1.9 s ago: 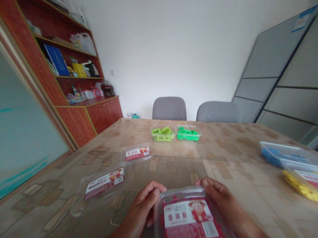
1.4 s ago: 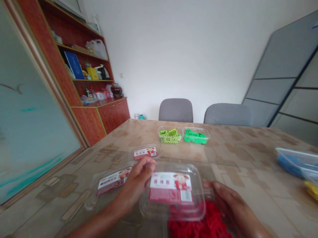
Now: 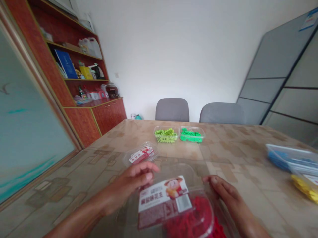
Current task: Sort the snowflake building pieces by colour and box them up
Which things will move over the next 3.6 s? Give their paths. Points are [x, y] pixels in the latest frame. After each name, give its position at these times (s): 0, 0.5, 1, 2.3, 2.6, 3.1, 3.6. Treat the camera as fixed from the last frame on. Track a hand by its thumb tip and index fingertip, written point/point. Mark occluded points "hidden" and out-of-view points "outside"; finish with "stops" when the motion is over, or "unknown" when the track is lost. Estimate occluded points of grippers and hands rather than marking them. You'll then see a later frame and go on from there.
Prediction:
clear box of red pieces: [195, 219] [195, 219] [196, 225] [198, 227] [199, 227] [199, 227] [196, 228]
clear lid with maroon peanut label: [165, 201] [190, 217] [193, 219] [194, 220] [195, 220] [194, 220] [192, 219]
left hand: [152, 174]/[156, 173] [165, 202]/[166, 192] [167, 208]/[160, 206] [165, 190]/[160, 204] [169, 205]/[164, 205] outside/[182, 196] outside/[184, 200]
right hand: [212, 178]/[205, 184] [208, 192]/[201, 183] [209, 189]/[203, 197] [205, 182]/[203, 196] [205, 182]/[201, 195] [204, 183]/[199, 187] [206, 207]/[196, 184]

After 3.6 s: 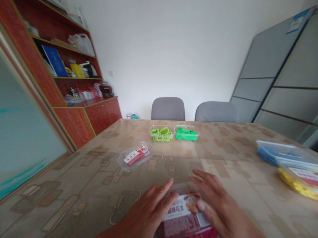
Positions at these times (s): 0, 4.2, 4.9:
clear box of red pieces: [189, 223] outside hidden
clear lid with maroon peanut label: [185, 216] outside hidden
left hand: outside/[179, 198] [157, 195]/[165, 178] [132, 168]/[130, 152]
right hand: [198, 203]/[190, 181] [223, 182]/[216, 181] [205, 181]/[199, 177]

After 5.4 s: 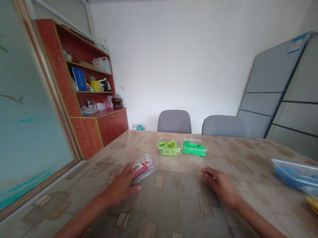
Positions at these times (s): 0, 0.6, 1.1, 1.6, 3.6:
clear box of dark green pieces: [194, 148] [194, 148] [194, 147] [195, 149] [189, 215]
small green snowflake piece: hidden hidden hidden [187, 142] [194, 159]
left hand: [137, 184]/[141, 167] [160, 188]/[170, 175] [185, 187]/[193, 171] [182, 187]/[189, 172] [146, 195]/[151, 181]
right hand: [205, 174]/[200, 174] [196, 152]/[196, 142] [202, 146]/[204, 144] [203, 147]/[204, 144] [192, 159]/[193, 157]

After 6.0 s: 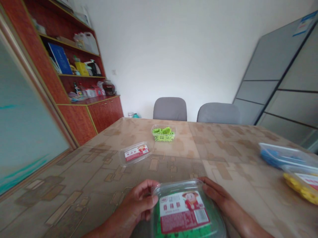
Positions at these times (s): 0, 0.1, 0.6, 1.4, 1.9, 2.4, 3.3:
left hand: [158, 197]/[158, 190] [159, 197]/[158, 189] [159, 197]/[159, 190] [159, 193]/[157, 194] [158, 193]/[157, 195] [157, 188]/[153, 193] [155, 189]/[158, 173]
right hand: [202, 182]/[192, 183] [201, 181]/[191, 184] [194, 177]/[198, 189] [193, 177]/[201, 188] stops

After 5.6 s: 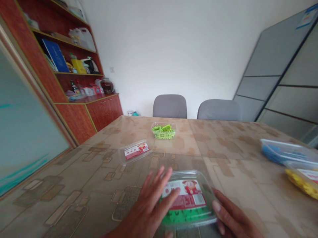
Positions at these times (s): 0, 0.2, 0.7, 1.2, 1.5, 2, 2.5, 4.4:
clear box of dark green pieces: [185, 208] [185, 209] [188, 209] [183, 209] [183, 207] [185, 207] [203, 174] [246, 151]
clear box of lime green pieces: [163, 131] [163, 131] [163, 131] [163, 131] [163, 131] [163, 131] [163, 131] [167, 139]
clear lid with red and white label: [183, 195] [183, 196] [185, 195] [181, 197] [182, 195] [183, 195] [204, 164] [247, 144]
left hand: [171, 235]/[178, 193] [173, 232]/[186, 207] [174, 231]/[183, 205] [174, 212]/[185, 208] [171, 218]/[181, 210] [170, 227]/[179, 215] [156, 203]/[166, 184] [156, 137]/[153, 133]
right hand: [212, 200]/[203, 189] [211, 200]/[201, 190] [212, 197]/[200, 188] [194, 227]/[188, 191] [196, 223]/[188, 196] [196, 223]/[183, 206] [227, 185]/[210, 174] unknown

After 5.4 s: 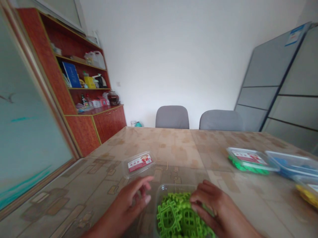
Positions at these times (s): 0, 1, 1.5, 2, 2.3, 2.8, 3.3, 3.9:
clear box of lime green pieces: [183, 214] [186, 215] [186, 215] [186, 215] [186, 215] [186, 215] [186, 215] [186, 222]
clear lid with red and white label: [140, 163] [139, 156] [138, 154] [155, 156] [186, 190] [188, 203] [188, 210] [186, 210]
left hand: [147, 195]/[153, 179] [138, 171]/[134, 155] [142, 164]/[135, 162] [149, 172]/[146, 165] [160, 229]/[163, 203] outside/[173, 211] [158, 188]/[160, 184] [162, 193]/[161, 193]
right hand: [192, 207]/[191, 213] [202, 182]/[198, 191] [201, 180]/[198, 190] [207, 172]/[201, 176] [214, 167]/[212, 185] [205, 180]/[198, 182] [207, 190]/[200, 190] [202, 187]/[200, 196]

